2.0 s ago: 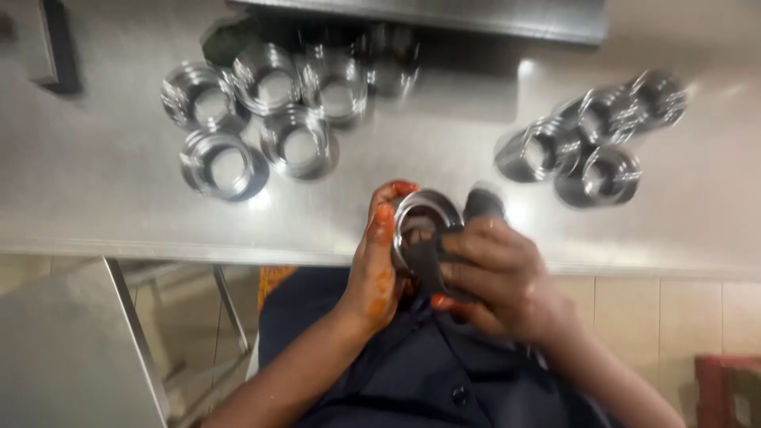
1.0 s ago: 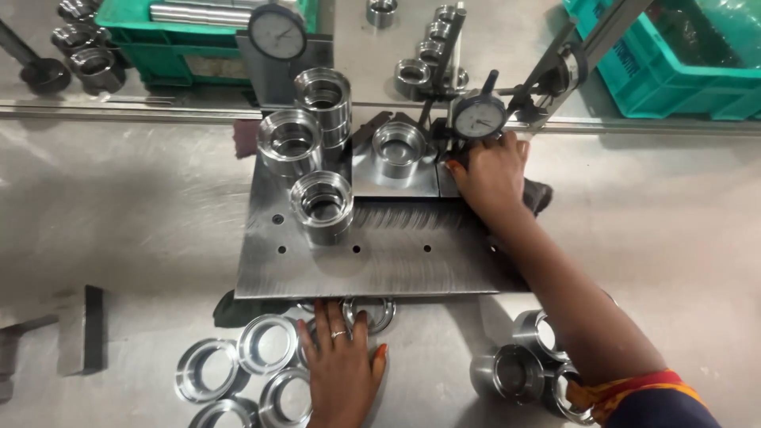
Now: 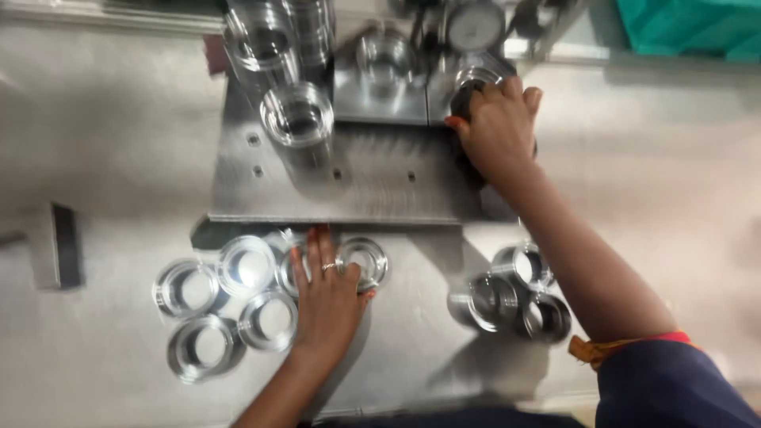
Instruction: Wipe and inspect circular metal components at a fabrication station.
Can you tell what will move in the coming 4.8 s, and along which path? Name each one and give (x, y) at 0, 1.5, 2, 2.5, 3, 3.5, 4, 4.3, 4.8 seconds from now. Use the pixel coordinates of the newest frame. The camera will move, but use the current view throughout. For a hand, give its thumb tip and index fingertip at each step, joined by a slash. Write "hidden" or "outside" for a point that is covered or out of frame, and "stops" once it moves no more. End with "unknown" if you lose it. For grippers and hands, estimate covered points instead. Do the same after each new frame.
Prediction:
dark wiping cloth: (470, 149) (481, 353) (477, 329) (441, 302) (502, 174) (497, 133) (460, 99) (458, 81) (569, 196)
shiny steel ring: (478, 81) (510, 246) stops
shiny steel ring: (360, 263) (412, 368) (395, 362) (410, 336) (483, 154) hidden hidden hidden (542, 191)
shiny steel ring: (297, 267) (297, 267) (297, 267) (297, 267) (322, 277) (345, 289) (334, 307) (355, 315) (385, 320)
left hand: (372, 292)/(352, 271) (445, 372)/(427, 283) (390, 319)/(423, 287) (383, 294)/(410, 283) (351, 285)/(322, 266) (364, 300)/(356, 267) (362, 331)/(342, 277) (378, 341)/(367, 294) (397, 357)/(383, 284)
right hand: (454, 124)/(482, 109) (468, 329)/(463, 319) (467, 344)/(473, 305) (437, 330)/(440, 304) (510, 191)/(506, 161) (429, 105)/(452, 92) (439, 103)/(475, 85) (448, 93)/(478, 80) (576, 208)/(576, 180)

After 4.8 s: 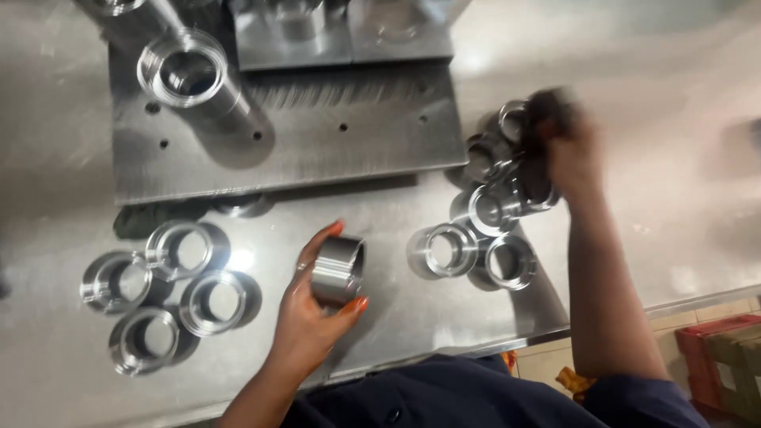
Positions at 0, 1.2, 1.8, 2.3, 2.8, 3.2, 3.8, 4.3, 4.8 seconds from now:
dark wiping cloth: (547, 125) (421, 236) (413, 254) (384, 253) (444, 149) (437, 26) (402, 3) (425, 43) (584, 173)
shiny steel ring: (518, 122) (532, 134) stops
shiny steel ring: (338, 269) (377, 274) (325, 272) (330, 284) (390, 120) (423, 0) (421, 7) (419, 12) (582, 151)
shiny steel ring: (243, 204) (243, 204) (243, 204) (243, 204) (243, 204) (243, 204) (243, 204) (267, 210) (348, 251)
left hand: (364, 304)/(345, 232) (405, 314)/(404, 265) (299, 260)/(342, 237) (317, 251)/(349, 232) (336, 251)/(317, 201) (292, 230)/(256, 188) (286, 232)/(253, 196) (295, 235)/(264, 206) (368, 271)/(349, 234)
right hand: (554, 138)/(554, 107) (416, 262)/(403, 249) (393, 266)/(404, 219) (378, 283)/(380, 253) (431, 149)/(433, 134) (449, 50)/(448, 24) (396, 22)/(427, 6) (425, 60)/(439, 45) (600, 177)/(594, 148)

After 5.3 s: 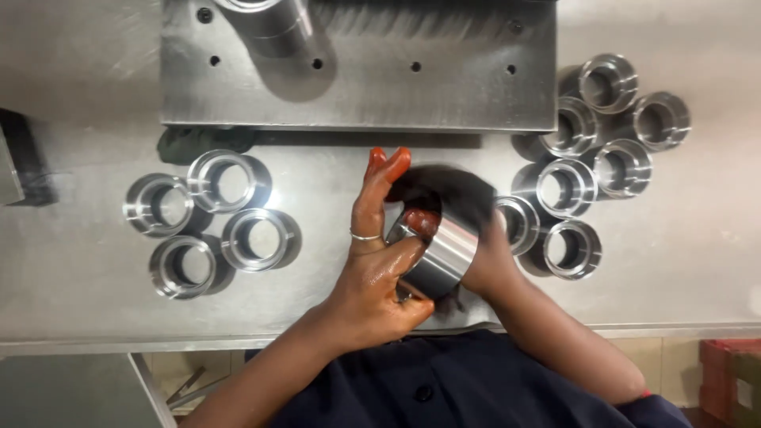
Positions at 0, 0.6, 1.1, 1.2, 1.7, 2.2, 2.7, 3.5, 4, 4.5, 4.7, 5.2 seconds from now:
dark wiping cloth: (452, 196) (451, 214) (456, 198) (382, 231) (410, 273) outside outside (629, 179) (451, 185) (389, 253) (370, 275) (494, 326)
shiny steel ring: (435, 251) (371, 231) (372, 199) (334, 209) (357, 234) outside (568, 28) (659, 160) (668, 194) stops
shiny steel ring: (257, 240) (257, 240) (257, 240) (257, 240) (257, 240) (257, 240) (257, 240) (257, 240) (257, 240) (257, 240) (257, 240) (265, 221)
left hand: (430, 282)/(432, 260) (352, 252)/(396, 172) (314, 188)/(361, 164) (296, 186)/(349, 173) (315, 203)/(368, 181) (237, 192)/(197, 167) (233, 193)/(193, 170) (238, 186)/(205, 170) (464, 255)/(416, 148) (368, 211)/(392, 207) (371, 233)/(405, 237) (315, 244)/(278, 213)
right hand: (418, 214)/(421, 183) (431, 212)/(426, 180) (414, 229)/(426, 202) (377, 244)/(405, 186) (384, 285)/(386, 248) outside outside (644, 194)/(654, 185) (461, 236)/(468, 165) (445, 296)/(426, 262) (445, 323)/(420, 279) (543, 344)/(474, 304)

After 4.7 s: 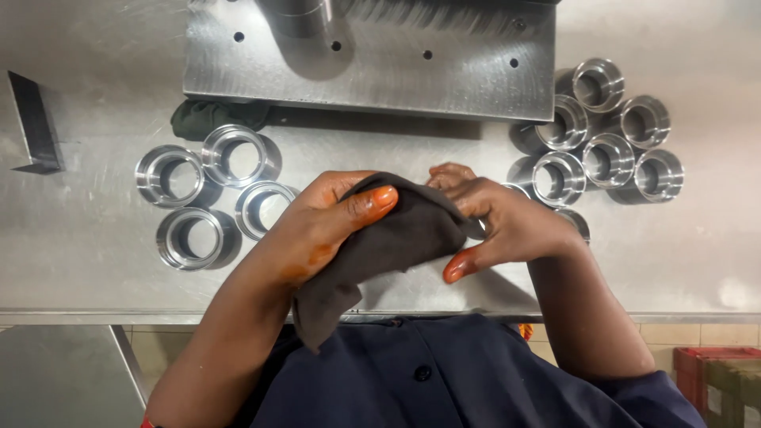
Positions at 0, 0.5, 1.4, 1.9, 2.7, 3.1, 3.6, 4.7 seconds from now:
dark wiping cloth: (383, 238) (498, 279) (436, 190) (421, 177) (393, 237) (427, 212) (427, 185) (448, 211)
shiny steel ring: (265, 210) (277, 199) (415, 241) (424, 228) outside hidden hidden hidden
shiny steel ring: (237, 156) (237, 156) (237, 156) (237, 156) (237, 156) (248, 165) (422, 242) (382, 210)
left hand: (389, 193)/(418, 203) (323, 222)/(290, 191) (417, 280)/(419, 244) (410, 272)/(420, 236) outside (282, 184)/(251, 175) (421, 273)/(424, 254) (378, 220)/(396, 165)
right hand: (449, 286)/(428, 247) (541, 293)/(480, 260) (420, 191)/(395, 188) (388, 218)/(388, 204) (378, 242)/(380, 229) (429, 229)/(401, 168) (397, 211)/(404, 170) (430, 230)/(441, 189)

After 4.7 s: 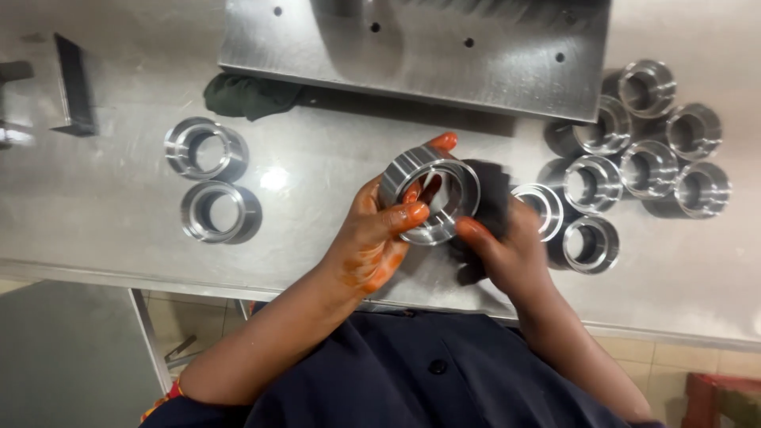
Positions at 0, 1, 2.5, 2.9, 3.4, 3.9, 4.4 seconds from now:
dark wiping cloth: (485, 208) (518, 114) (691, 105) (462, 236) (477, 241) (457, 269) (443, 230)
shiny steel ring: (430, 195) (502, 61) (701, 55) (695, 75) stops
shiny steel ring: (201, 149) (201, 149) (355, 190) (462, 210) (459, 250) (420, 206) (403, 197)
left hand: (421, 207)/(441, 155) (289, 161)/(260, 116) (365, 213)/(347, 204) (491, 274)/(491, 186) (471, 277)/(477, 248) (363, 182)/(432, 153) (353, 162)/(403, 161)
right hand: (465, 224)/(480, 185) (531, 133)/(535, 114) (707, 84)/(711, 71) (442, 265)/(431, 241) (449, 198)/(471, 167) (449, 281)/(467, 272) (421, 248)/(441, 211)

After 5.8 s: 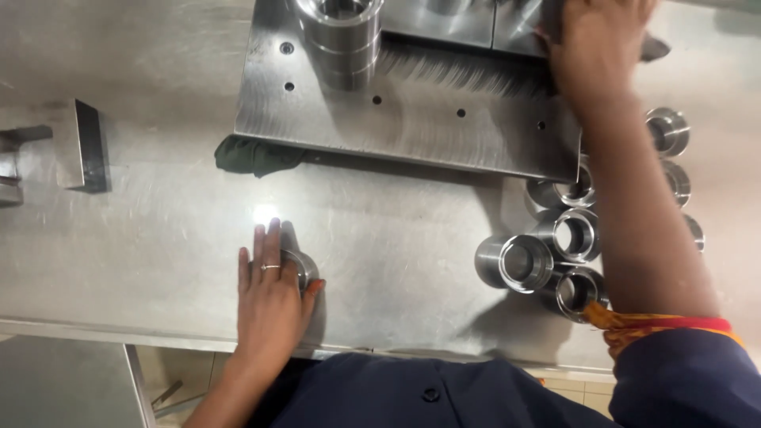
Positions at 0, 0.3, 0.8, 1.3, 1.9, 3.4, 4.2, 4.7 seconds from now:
dark wiping cloth: (553, 26) hidden hidden hidden (558, 47) (469, 252) (472, 237) (538, 48)
shiny steel ring: hidden hidden hidden hidden (575, 13) (729, 140) stops
shiny steel ring: (289, 271) (311, 247) (386, 264) (363, 246) (367, 249) (437, 244) (435, 249) (519, 13)
left hand: (323, 285)/(288, 257) (333, 257)/(322, 241) (410, 298)/(411, 234) (387, 280)/(384, 226) (388, 283)/(387, 229) (413, 264)/(437, 206) (389, 199)/(426, 196) (445, 100)/(435, 65)

